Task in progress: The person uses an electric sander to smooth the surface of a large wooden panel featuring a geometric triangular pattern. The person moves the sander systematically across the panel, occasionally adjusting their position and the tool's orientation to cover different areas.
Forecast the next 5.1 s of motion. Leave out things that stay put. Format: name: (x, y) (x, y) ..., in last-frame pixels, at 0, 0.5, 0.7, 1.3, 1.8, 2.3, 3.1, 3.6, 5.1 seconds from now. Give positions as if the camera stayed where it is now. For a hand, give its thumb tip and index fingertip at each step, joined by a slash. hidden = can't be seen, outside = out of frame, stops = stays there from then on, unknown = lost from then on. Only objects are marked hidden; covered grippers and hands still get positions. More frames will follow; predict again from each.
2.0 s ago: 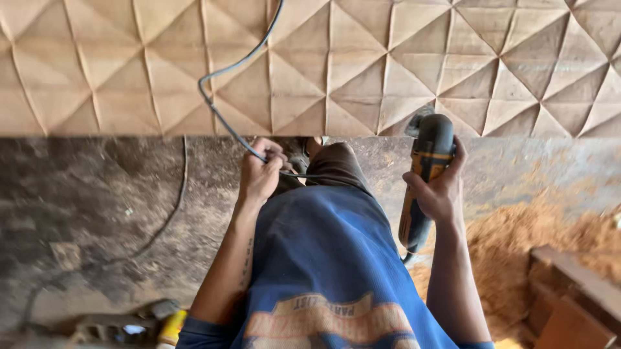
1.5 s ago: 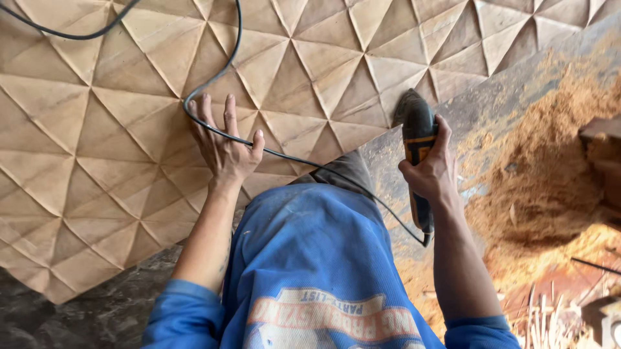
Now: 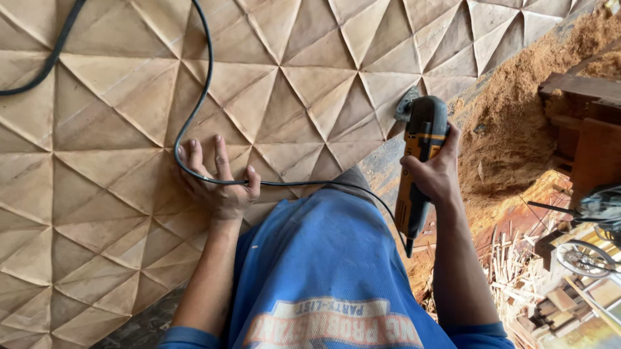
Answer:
black and orange electric sander: (420, 160) (425, 158) (428, 158) (425, 159) (407, 166) (401, 167) (399, 167) (391, 162) (384, 154)
black power cord: (178, 150) (181, 150) (179, 149) (178, 149) (178, 145) (176, 141) (184, 136) stops
right hand: (408, 161)/(444, 123) (412, 158)/(448, 118) (413, 158)/(450, 117) (411, 161)/(449, 118) (392, 166)/(431, 129) (390, 164)/(431, 131) (386, 157)/(427, 128) (379, 154)/(424, 129) (377, 145)/(421, 131)

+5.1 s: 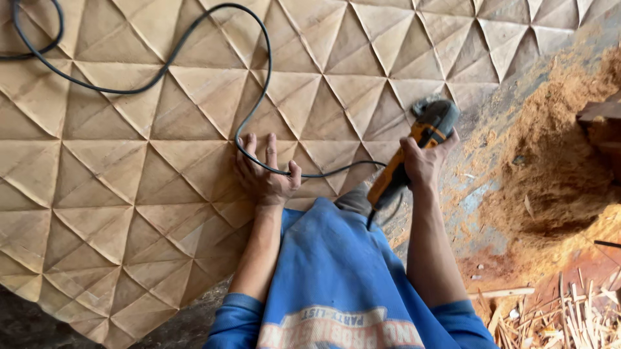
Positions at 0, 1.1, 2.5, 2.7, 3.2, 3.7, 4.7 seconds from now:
black and orange electric sander: (415, 150) (535, 88) (457, 124) (455, 125) (458, 131) (462, 128) (460, 122)
black power cord: (238, 139) (258, 209) (356, 134) stops
left hand: (291, 159)/(270, 134) (293, 195)/(278, 203) (500, 150)/(448, 136) (498, 151)/(449, 139) (496, 151)/(449, 141) (504, 148)/(452, 139) (508, 144)/(458, 138)
right hand: (407, 141)/(449, 127) (545, 107)/(505, 81) (451, 123)/(447, 120) (451, 126)/(448, 120) (445, 137)/(445, 124) (450, 133)/(452, 122) (453, 125)/(456, 117)

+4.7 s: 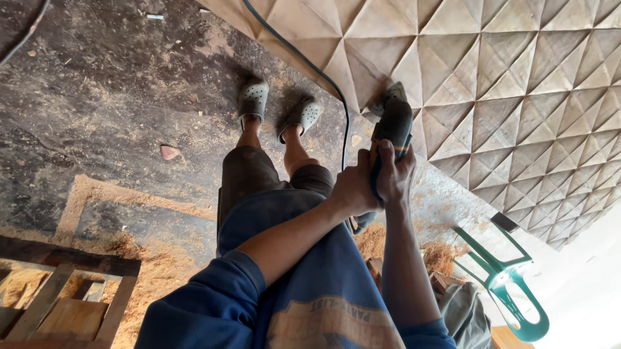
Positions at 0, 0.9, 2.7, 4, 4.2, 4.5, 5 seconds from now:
black and orange electric sander: (387, 151) (420, 193) hidden (446, 102) (439, 112) (437, 113) (431, 115)
left hand: (387, 203)/(368, 162) (396, 221)/(392, 172) (493, 148)/(505, 120) (511, 112)/(421, 108) (503, 120)/(425, 113) (492, 131)/(424, 119) (482, 143)/(419, 127)
right hand: (387, 143)/(387, 147) (440, 190)/(423, 181) unknown

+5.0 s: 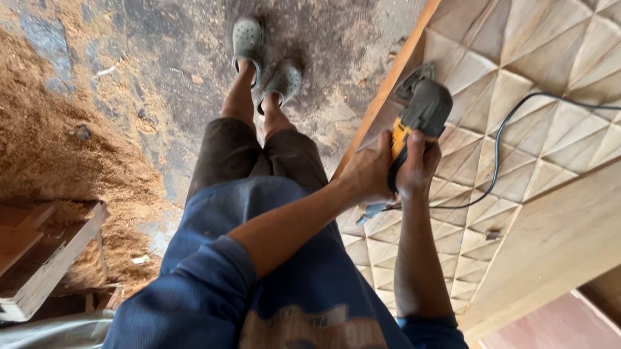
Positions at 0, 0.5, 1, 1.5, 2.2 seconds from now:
black and orange electric sander: (409, 138) (406, 147) (364, 158) (362, 160) (399, 141)
left hand: (395, 200)/(386, 136) (401, 205)/(385, 146) (356, 218)/(348, 166) (357, 217)/(354, 168) (382, 198)/(379, 134)
right hand: (417, 135)/(406, 136) (415, 141)/(408, 136) (348, 162)/(363, 148) (351, 168)/(367, 150) (409, 135)/(399, 134)

